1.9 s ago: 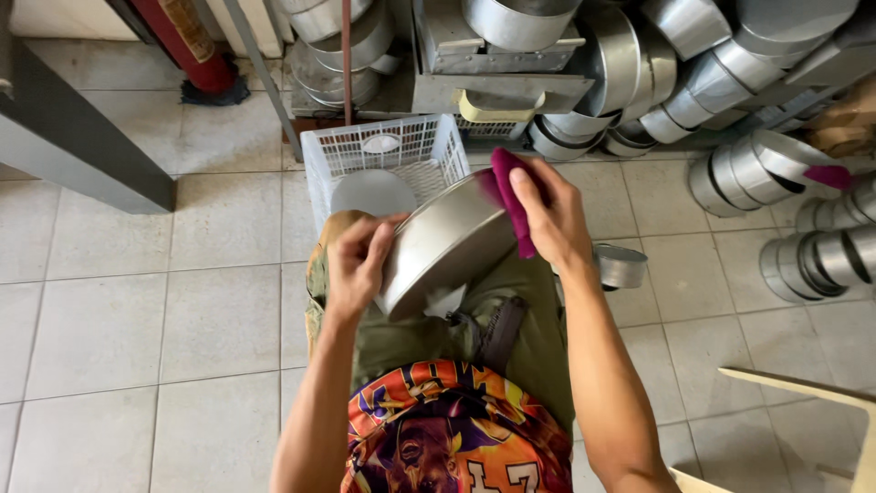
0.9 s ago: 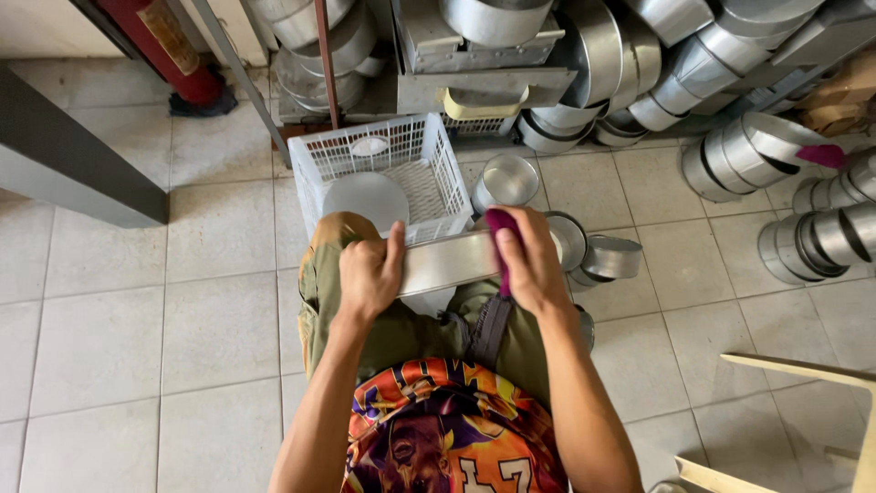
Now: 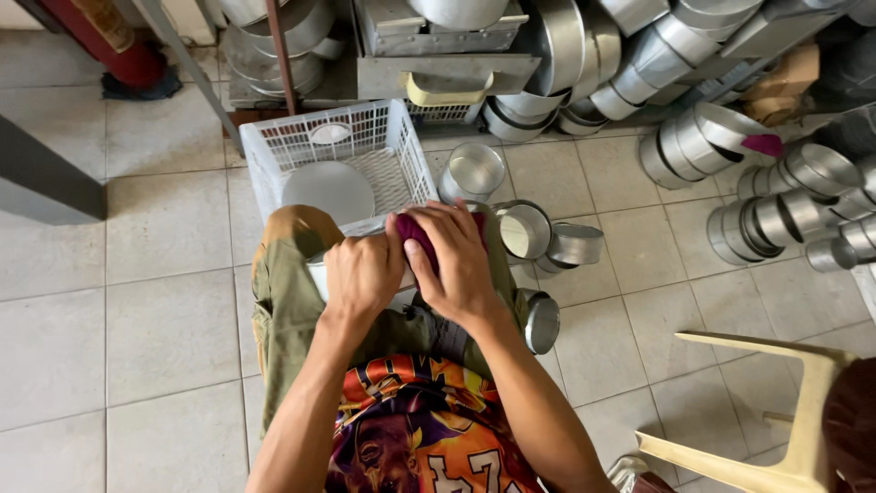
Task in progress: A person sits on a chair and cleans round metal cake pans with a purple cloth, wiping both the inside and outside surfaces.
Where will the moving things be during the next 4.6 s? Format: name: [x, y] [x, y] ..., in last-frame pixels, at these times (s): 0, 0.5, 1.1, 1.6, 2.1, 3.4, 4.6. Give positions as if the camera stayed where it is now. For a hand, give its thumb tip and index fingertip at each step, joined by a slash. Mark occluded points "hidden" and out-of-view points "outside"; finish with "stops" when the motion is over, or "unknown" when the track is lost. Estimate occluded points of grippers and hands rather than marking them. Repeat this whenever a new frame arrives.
round metal cake pan: [400, 260] [418, 257] [399, 266] [409, 259] [396, 257] stops
purple cloth: [416, 237] [509, 241] [421, 243] [462, 241] [462, 242] [410, 228] [406, 236]
left hand: [406, 229]/[394, 276] [347, 231]/[339, 262] [373, 217]/[360, 274] [380, 215]/[374, 265] [330, 230]/[335, 256] [403, 219]/[393, 267] [369, 233]/[364, 283]
right hand: [413, 245]/[409, 218] [509, 210]/[496, 234] [424, 260]/[417, 224] [466, 226]/[450, 214] [456, 217]/[456, 234] [412, 233]/[406, 205] [403, 254]/[398, 218]

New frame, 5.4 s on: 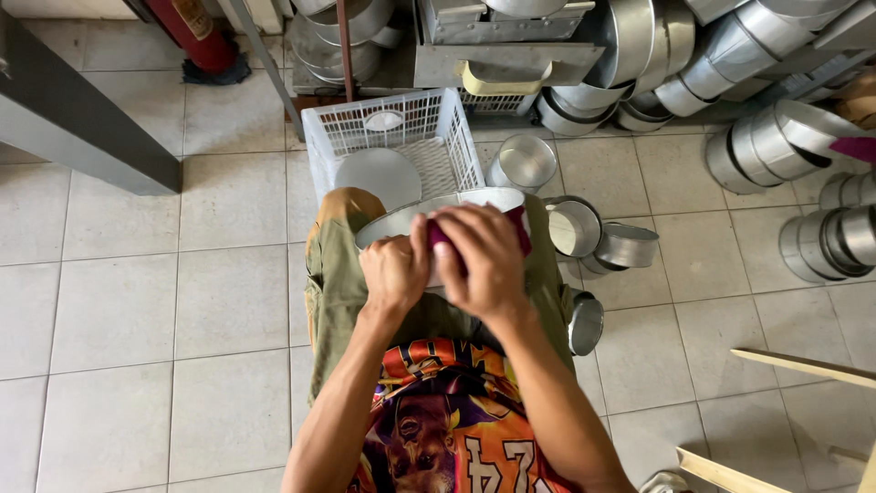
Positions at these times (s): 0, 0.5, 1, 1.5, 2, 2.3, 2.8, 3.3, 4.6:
round metal cake pan: [441, 233] [485, 206] [454, 217] [465, 223] [467, 230] [463, 229] [461, 223] [462, 220] [460, 232]
purple cloth: [443, 233] [522, 275] [484, 223] [405, 189] [407, 274] [388, 214] [446, 285] [509, 195] [504, 247]
left hand: [422, 229]/[416, 276] [398, 215]/[375, 200] [380, 230]/[372, 197] [377, 222]/[381, 193] [368, 217]/[374, 193] [374, 218]/[378, 192] [384, 218]/[383, 195] [394, 246]/[392, 206] [385, 225]/[382, 197]
right hand: [440, 251]/[436, 224] [519, 289]/[525, 279] [518, 205]/[522, 201] [401, 209]/[412, 180] [418, 294]/[401, 277] [391, 238]/[393, 208] [470, 304]/[454, 303] [521, 221]/[515, 215] [508, 287]/[507, 257]

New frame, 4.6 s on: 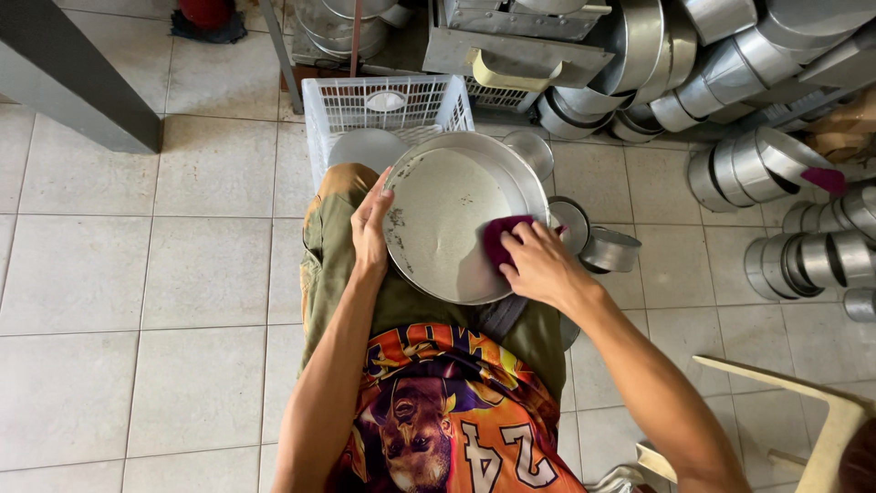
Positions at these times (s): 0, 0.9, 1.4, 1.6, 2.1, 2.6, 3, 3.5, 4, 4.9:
round metal cake pan: [467, 218] [466, 213] [464, 214] [468, 217] [452, 202] [452, 209] [453, 211] [443, 189] [456, 206] [451, 205]
purple cloth: [504, 238] [453, 185] [416, 196] [419, 241] [467, 178] [432, 163] [448, 164] [451, 240] [432, 181] [398, 196]
left hand: [392, 203]/[391, 175] [398, 227]/[390, 175] [390, 211]/[388, 174] [390, 202]/[392, 172] [385, 234]/[372, 170] [381, 239]/[373, 171] [385, 250]/[376, 179] [380, 239]/[360, 177] [384, 246]/[370, 185] [376, 235]/[365, 174]
right hand: [505, 278]/[505, 248] [467, 186]/[495, 165] [394, 236]/[399, 189] [427, 284]/[396, 249] [448, 191]/[470, 153] [405, 197]/[418, 157] [421, 195]/[437, 153] [441, 273]/[448, 252] [416, 200]/[425, 158] [387, 215]/[383, 176]

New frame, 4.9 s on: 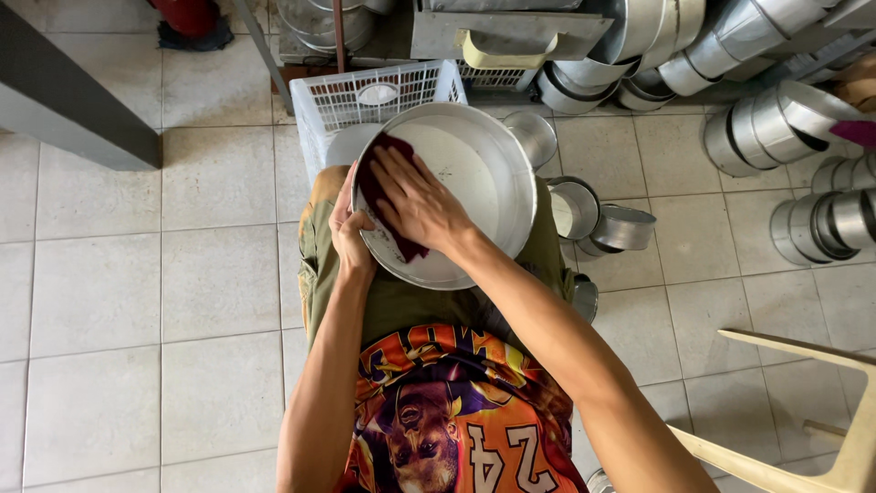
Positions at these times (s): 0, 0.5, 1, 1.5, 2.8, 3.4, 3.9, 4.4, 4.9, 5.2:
round metal cake pan: [445, 196] [430, 183] [434, 178] [422, 173] [430, 188] [440, 187] [437, 190] [442, 163] [654, 197] [608, 232]
purple cloth: [389, 192] [461, 224] [386, 199] [421, 220] [572, 170] [372, 202] [361, 206] [584, 167] [652, 288] [578, 267]
left hand: [370, 234]/[353, 172] [370, 237]/[338, 170] [370, 226]/[343, 165] [369, 219]/[334, 162] [325, 191]/[353, 191] [348, 200]/[365, 198] [347, 180]/[369, 190] [337, 185]/[367, 167] [551, 139]/[547, 137] [588, 216]/[587, 212]
right hand: [380, 212]/[372, 173] [459, 236]/[471, 215] [368, 252]/[374, 208] [406, 259]/[409, 214] [614, 154]/[586, 142] [369, 214]/[358, 167] [350, 233]/[349, 188] [594, 126]/[563, 111] [646, 273]/[674, 254] [573, 273]/[575, 258]

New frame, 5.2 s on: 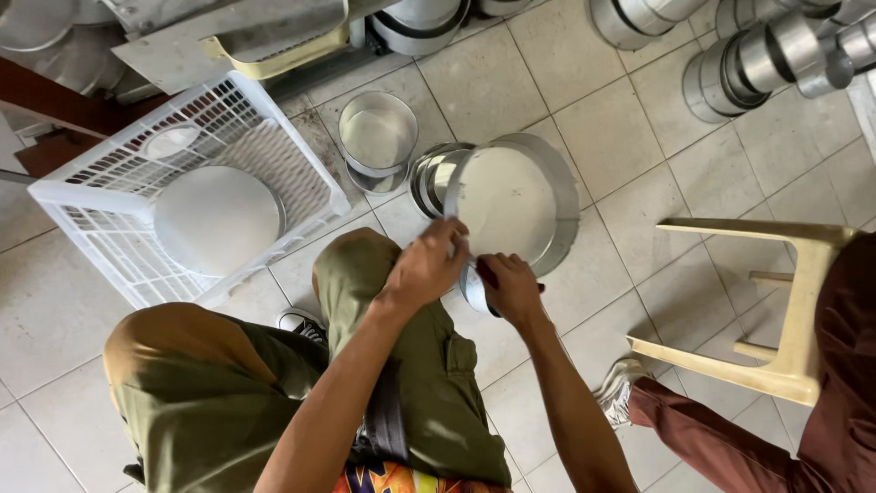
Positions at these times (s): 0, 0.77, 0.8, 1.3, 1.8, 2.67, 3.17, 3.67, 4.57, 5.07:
round metal cake pan: [512, 208] [477, 180] [476, 180] [463, 180] stops
purple cloth: [487, 278] [449, 230] [448, 230] [441, 231] [320, 179] [257, 233] [182, 228] [251, 327] [229, 231] [196, 332]
round metal cake pan: [219, 220] [219, 220] [219, 220] [219, 220] [219, 220] [227, 228] [175, 216] [157, 192] [283, 282] [275, 287]
left hand: [465, 251]/[464, 244] [458, 281]/[453, 278] [457, 281]/[453, 278] [460, 274]/[461, 262] [214, 218]/[223, 207] [214, 263]/[222, 270] [168, 250]/[161, 270] [36, 367]/outside [178, 372]/[139, 289] [173, 377]/[129, 293]
right hand: [484, 285]/[480, 270] [454, 245]/[448, 227] [453, 244]/[448, 226] [440, 244]/[442, 226] [295, 169]/[300, 128] [225, 227]/[258, 213] [130, 198]/[185, 191] [246, 348]/[214, 334] [248, 288]/[217, 231] [241, 383]/[175, 367]

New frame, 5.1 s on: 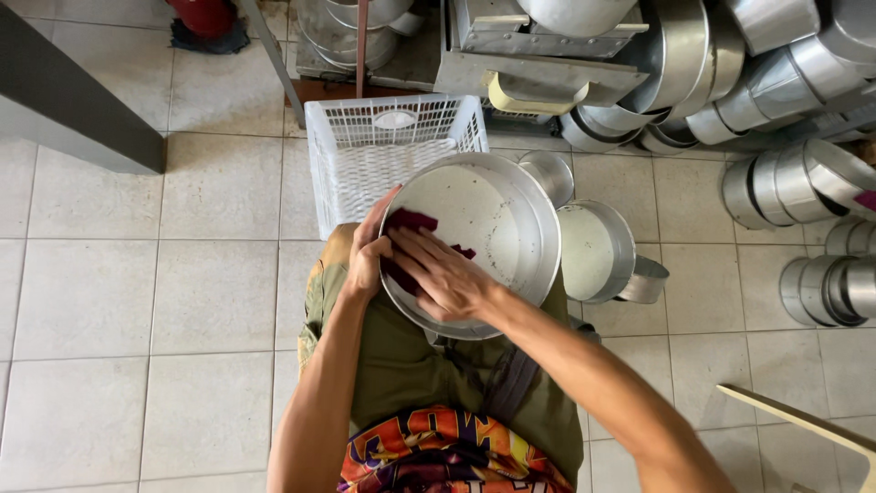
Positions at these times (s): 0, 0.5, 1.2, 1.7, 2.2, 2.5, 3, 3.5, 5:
purple cloth: [413, 244] [466, 181] [443, 298] [454, 202] [418, 225] [422, 283] [484, 206] [445, 294] [381, 254]
round metal cake pan: [468, 245] [468, 243] [469, 246] [469, 242] [469, 242] [468, 242] [468, 235] [462, 236] [454, 208]
left hand: [390, 264]/[399, 195] [386, 268]/[391, 195] [392, 259]/[399, 194] [396, 239]/[397, 195] [394, 254]/[398, 194] [392, 250]/[397, 192] [388, 260]/[391, 195] [389, 245]/[389, 193] [363, 220]/[357, 185]
right hand: [415, 298]/[389, 260] [460, 221]/[449, 181] [461, 333]/[429, 322] [438, 220]/[445, 182] [398, 257]/[393, 218] [432, 314]/[409, 299] [469, 220]/[482, 183] [456, 316]/[456, 292] [371, 282]/[370, 248]

